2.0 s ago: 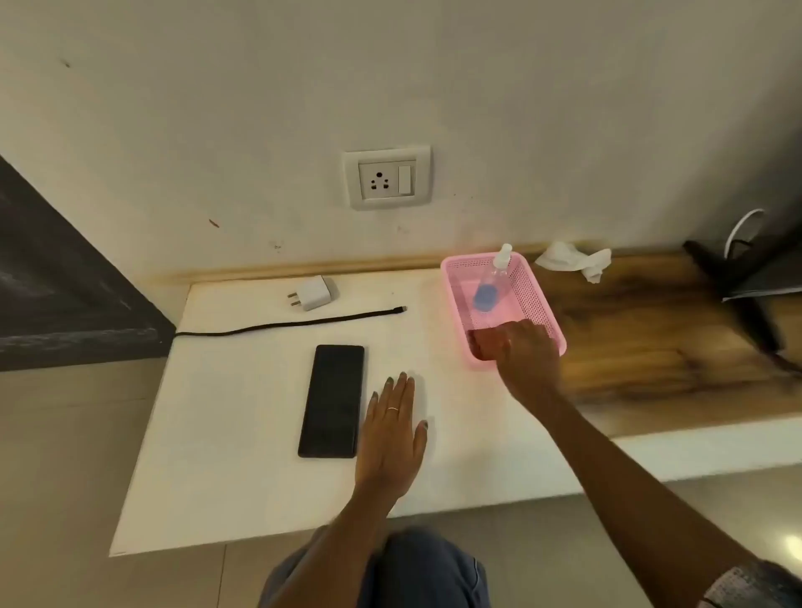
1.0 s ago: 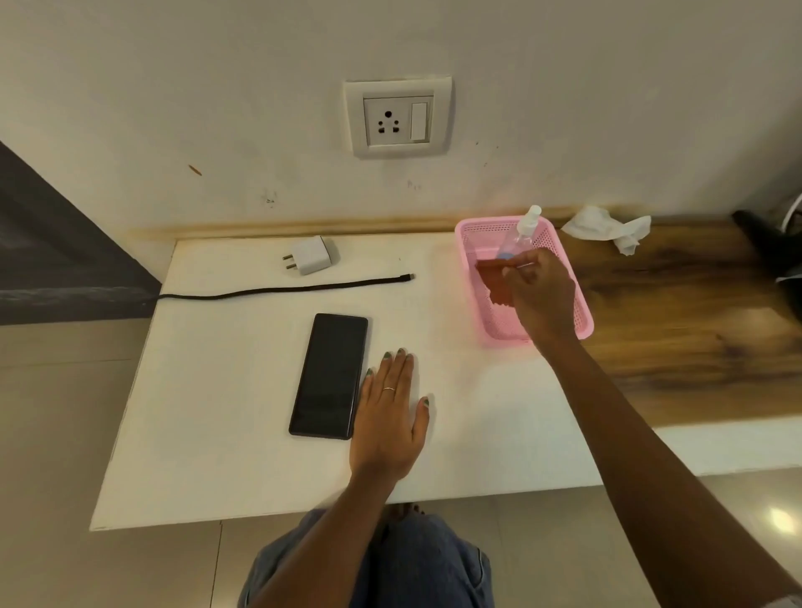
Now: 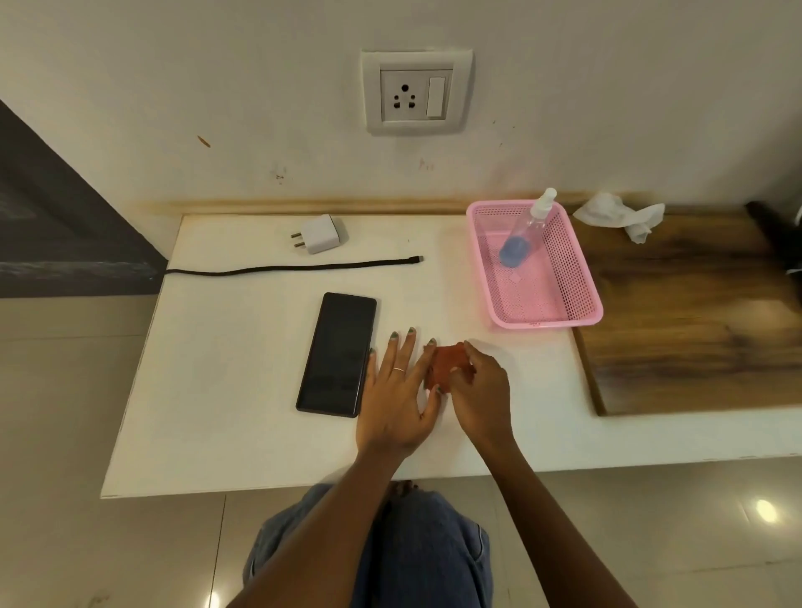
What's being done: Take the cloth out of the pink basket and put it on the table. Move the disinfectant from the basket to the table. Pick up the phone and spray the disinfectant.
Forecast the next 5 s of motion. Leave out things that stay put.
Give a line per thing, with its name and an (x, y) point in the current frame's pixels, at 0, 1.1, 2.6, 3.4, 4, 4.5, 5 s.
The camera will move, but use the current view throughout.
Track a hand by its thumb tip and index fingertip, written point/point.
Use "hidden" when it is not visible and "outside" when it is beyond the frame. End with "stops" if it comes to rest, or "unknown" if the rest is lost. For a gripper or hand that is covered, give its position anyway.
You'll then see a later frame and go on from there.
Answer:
clear spray bottle with blue liquid: (525, 233) (522, 234) (412, 378) (414, 375) (430, 444) outside outside
black smartphone: (337, 353) (337, 353) (350, 352) (354, 364) (322, 393) (283, 465) (291, 464)
left hand: (447, 382)/(431, 337) (444, 380)/(428, 334) (309, 339)/(320, 339) (310, 352)/(316, 349) (237, 376)/(340, 375) (166, 451)/(319, 445) (146, 464)/(319, 433)
right hand: (455, 359)/(465, 340) (518, 231)/(558, 188) (398, 392)/(425, 345) (392, 390)/(424, 341) (396, 420)/(470, 358) (342, 594)/(414, 546) unknown

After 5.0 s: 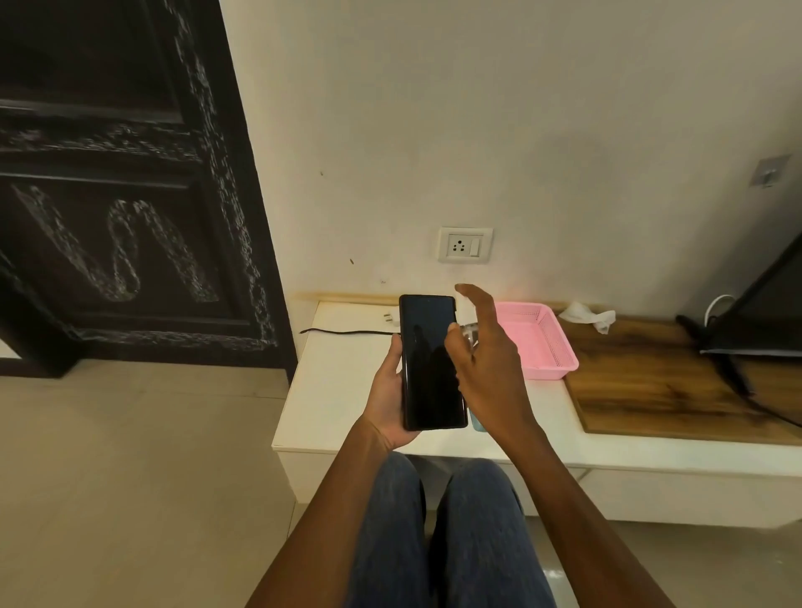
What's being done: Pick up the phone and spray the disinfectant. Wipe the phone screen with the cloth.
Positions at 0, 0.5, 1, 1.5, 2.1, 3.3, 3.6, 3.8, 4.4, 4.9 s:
small red-brown cloth: (486, 394) (486, 394) (486, 394) (486, 394) (486, 394) (480, 395) (478, 398) (488, 393) (504, 364) (480, 354)
clear spray bottle with blue liquid: (472, 351) (484, 421) (501, 340) (475, 372) (439, 367) (442, 363) (442, 363) (442, 363) (442, 363) hidden
black smartphone: (431, 361) (423, 356) (422, 363) (407, 365) (392, 373) (404, 382) (410, 386) (414, 389) (412, 387) (417, 398)
left hand: (397, 337)/(444, 346) (395, 332)/(444, 342) (399, 340)/(446, 348) (383, 340)/(428, 350) (366, 352)/(409, 360) (381, 361)/(422, 372) (387, 362)/(426, 373) (390, 364)/(431, 375) (386, 357)/(434, 371) (383, 366)/(441, 380)
right hand: (447, 322)/(459, 285) (458, 397)/(473, 360) (479, 315)/(501, 278) (469, 350)/(489, 334) (432, 365)/(443, 357) (487, 387)/(501, 390) (490, 395)/(497, 400) (492, 387)/(494, 391) (518, 349)/(513, 350) (478, 335)/(488, 327)

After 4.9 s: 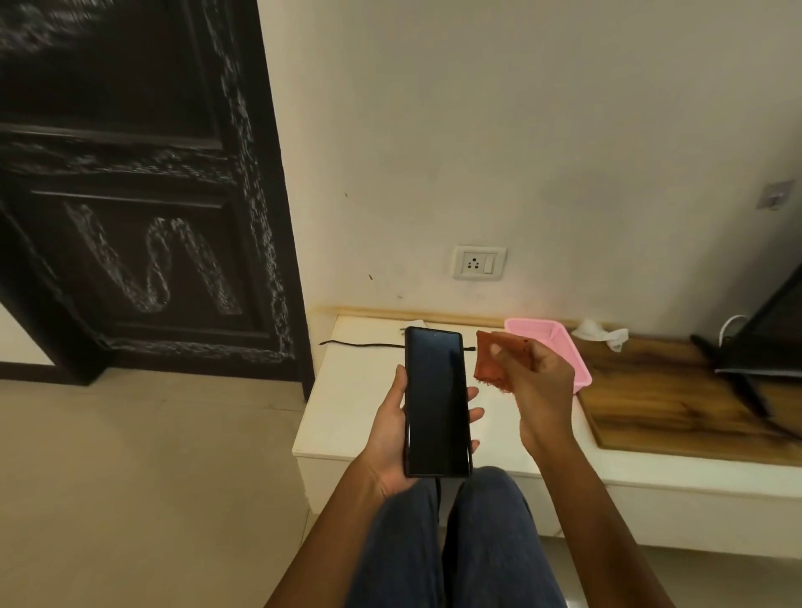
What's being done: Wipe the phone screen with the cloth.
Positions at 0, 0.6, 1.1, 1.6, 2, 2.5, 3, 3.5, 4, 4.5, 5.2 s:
small red-brown cloth: (497, 359) (475, 347) hidden hidden hidden hidden hidden hidden hidden hidden hidden
black smartphone: (437, 401) (448, 393) (454, 394) (464, 390) (455, 386) (449, 388) (444, 386) (449, 401) (447, 399) (446, 405) (448, 408)
left hand: (406, 369)/(460, 386) (408, 362)/(463, 374) (416, 363)/(468, 380) (428, 358)/(476, 374) (418, 354)/(465, 366) (410, 354)/(457, 370) (409, 354)/(459, 368) (417, 367)/(465, 383) (418, 364)/(465, 379) (416, 370)/(460, 383) (425, 372)/(466, 386)
right hand: (496, 341)/(505, 333) (477, 362)/(477, 329) (481, 371)/(479, 332) (488, 355)/(483, 325) (472, 345)/(466, 327) (482, 357)/(470, 325) (461, 351)/(446, 328) (475, 375)/(463, 340) (453, 373)/(444, 351) (462, 377)/(454, 345) (450, 361)/(448, 342)

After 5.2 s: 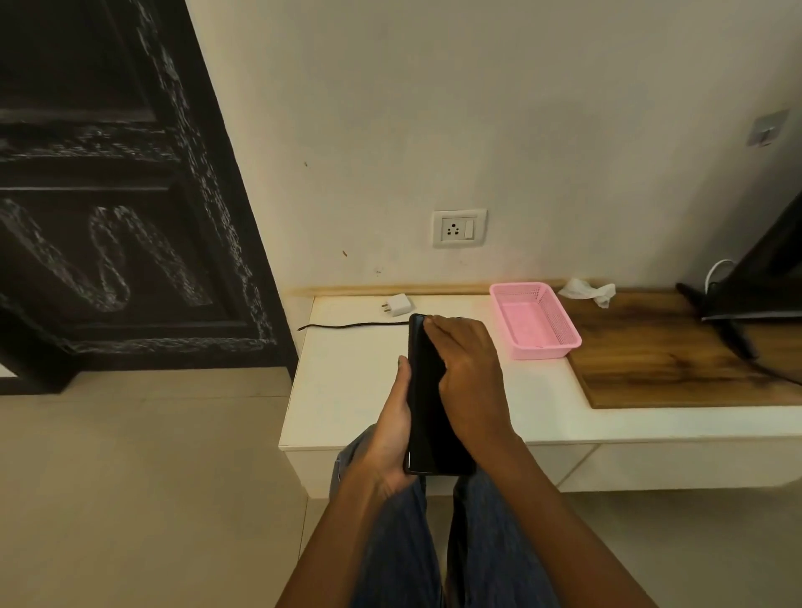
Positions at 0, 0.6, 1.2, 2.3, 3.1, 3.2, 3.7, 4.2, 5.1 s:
black smartphone: (435, 396) (439, 400) (436, 396) (421, 397) (429, 404) (429, 402) (419, 402) (413, 403) (410, 393)
left hand: (407, 361)/(453, 370) (412, 364)/(456, 375) (383, 355)/(449, 374) (366, 361)/(436, 375) (373, 365)/(444, 383) (374, 365)/(440, 382) (361, 366)/(432, 382) (355, 370)/(429, 386) (353, 364)/(437, 380)
right hand: (433, 348)/(430, 326) (439, 352)/(432, 321) (441, 364)/(429, 329) (436, 383)/(411, 357) (451, 381)/(421, 352) (450, 380)/(421, 347) (431, 390)/(405, 363) (421, 420)/(394, 391) (418, 445)/(422, 421)

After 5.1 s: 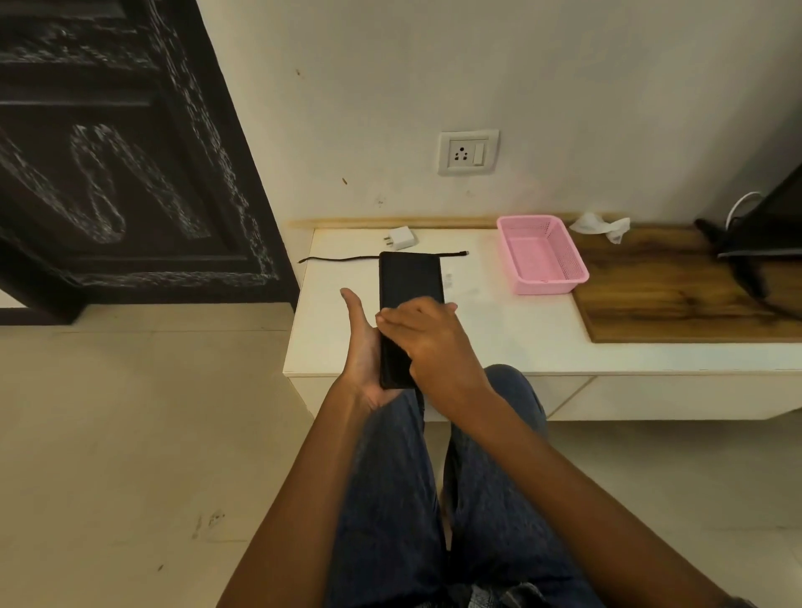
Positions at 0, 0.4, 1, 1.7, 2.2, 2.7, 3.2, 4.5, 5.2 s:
black smartphone: (410, 318) (415, 314) (411, 315) (392, 315) (391, 315) (386, 315) (383, 316) (387, 320) (402, 318)
left hand: (352, 287)/(438, 307) (351, 283)/(445, 308) (350, 281)/(441, 306) (338, 289)/(416, 299) (354, 297)/(412, 301) (352, 299)/(410, 300) (345, 301)/(404, 296) (349, 307)/(406, 298) (358, 303)/(418, 301)
right hand: (417, 369)/(422, 348) (410, 349)/(389, 338) (416, 349)/(396, 331) (408, 374)/(382, 356) (399, 380)/(380, 361) (402, 379)/(386, 359) (417, 378)/(397, 358) (445, 366)/(434, 345) (455, 352)/(432, 325)

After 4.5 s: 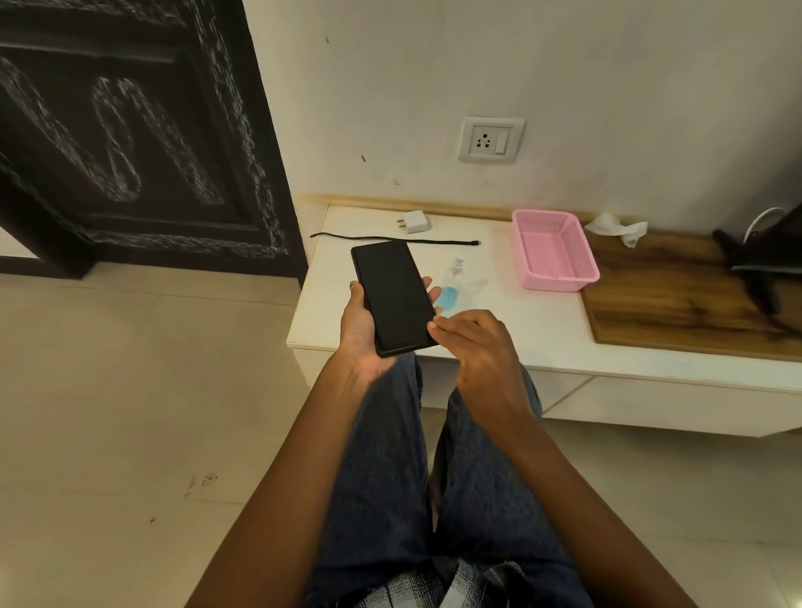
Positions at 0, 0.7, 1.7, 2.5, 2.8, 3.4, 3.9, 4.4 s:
small red-brown cloth: hidden hidden (441, 326) (448, 318) (459, 287) (447, 299) (431, 293) (436, 291)
black smartphone: (395, 297) (410, 297) (412, 307) (424, 310) (435, 309) (432, 312) (437, 323) (437, 318)
left hand: (358, 281)/(416, 278) (368, 278)/(428, 281) (374, 285)/(429, 294) (392, 284)/(442, 298) (404, 282)/(451, 295) (406, 284)/(456, 298) (416, 292)/(460, 303) (413, 290)/(459, 298)
right hand: (449, 345)/(440, 324) (460, 333)/(440, 305) (464, 346)/(444, 320) (453, 324)/(451, 323) (462, 282)/(461, 285) (461, 299)/(448, 295) (440, 296)/(431, 288) (447, 296)/(435, 282)

